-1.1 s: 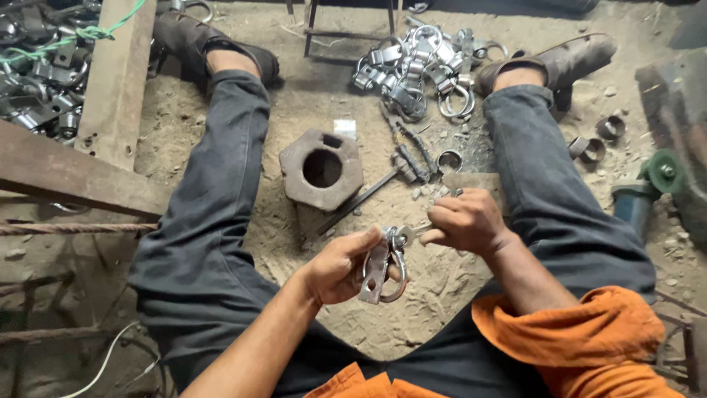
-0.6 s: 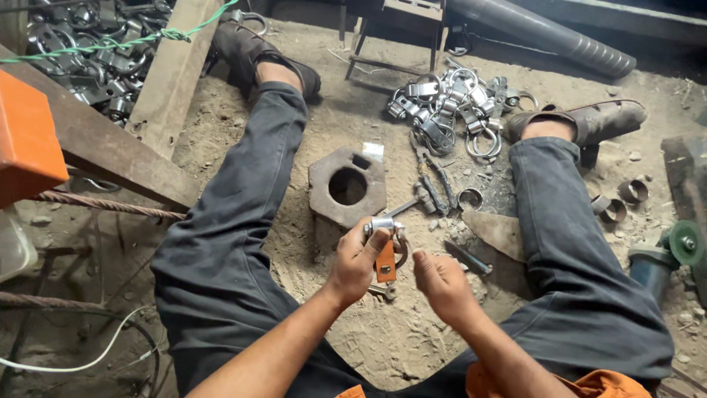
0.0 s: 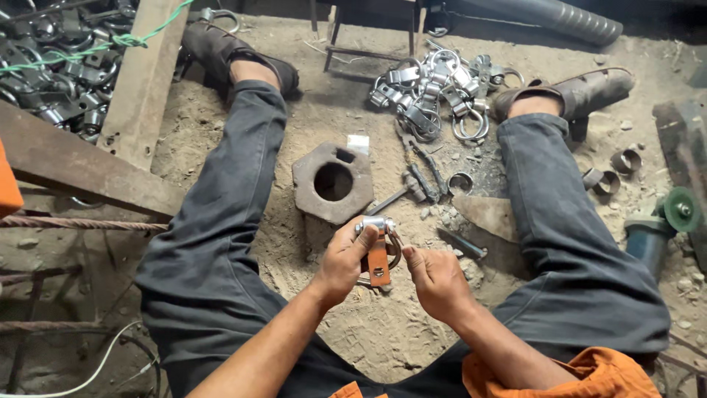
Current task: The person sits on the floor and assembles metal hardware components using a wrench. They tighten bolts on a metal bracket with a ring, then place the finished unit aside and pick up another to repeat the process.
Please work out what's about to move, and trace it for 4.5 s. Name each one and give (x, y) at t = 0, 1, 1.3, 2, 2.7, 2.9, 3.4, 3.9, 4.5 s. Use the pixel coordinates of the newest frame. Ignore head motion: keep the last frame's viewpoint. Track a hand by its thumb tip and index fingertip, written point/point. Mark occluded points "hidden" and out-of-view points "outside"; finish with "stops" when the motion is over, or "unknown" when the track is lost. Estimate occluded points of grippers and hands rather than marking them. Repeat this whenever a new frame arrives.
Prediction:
metal bracket with ring: (378, 251) (369, 271) (366, 248) (370, 251) (374, 273) (367, 258) (367, 235) (372, 257) (372, 255)
small wrench: (401, 245) (427, 228) (395, 241) (393, 247) (409, 243) (416, 235) (396, 240) (393, 249) (419, 235)
left hand: (370, 226)/(388, 229) (361, 232)/(386, 250) (355, 223)/(377, 226) (354, 220)/(377, 230) (362, 231)/(384, 255) (353, 223)/(379, 238) (373, 234)/(373, 218) (355, 225)/(378, 234) (353, 219)/(380, 229)
right hand: (407, 248)/(418, 272) (428, 243)/(445, 247) (407, 246)/(417, 278) (395, 245)/(399, 262) (404, 249)/(431, 240) (416, 240)/(433, 247) (405, 247)/(413, 282) (401, 250)/(414, 271) (418, 240)/(432, 251)

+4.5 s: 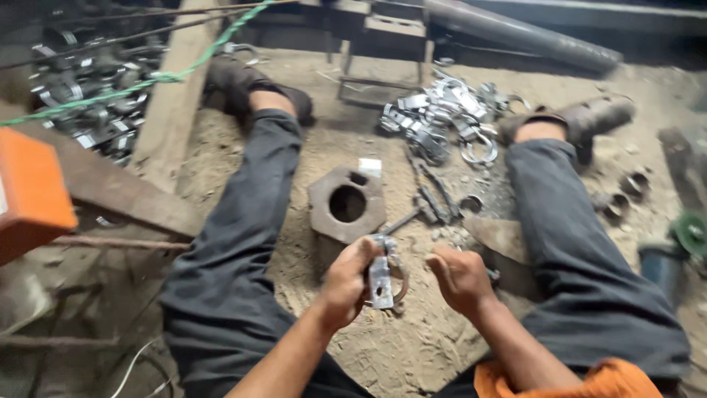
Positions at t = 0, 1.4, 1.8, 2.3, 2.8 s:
metal bracket with ring: (382, 273) (379, 272) (380, 254) (382, 259) (397, 297)
small wrench: (429, 253) (427, 242) (406, 260) (403, 265) (435, 265)
left hand: (364, 238)/(390, 247) (357, 238)/(384, 243) (386, 256)/(381, 238) (391, 258)/(383, 246) (382, 252)/(417, 288)
right hand: (427, 258)/(442, 269) (435, 252)/(448, 268) (417, 271)/(424, 303) (411, 271)/(422, 307) (425, 268)/(451, 266)

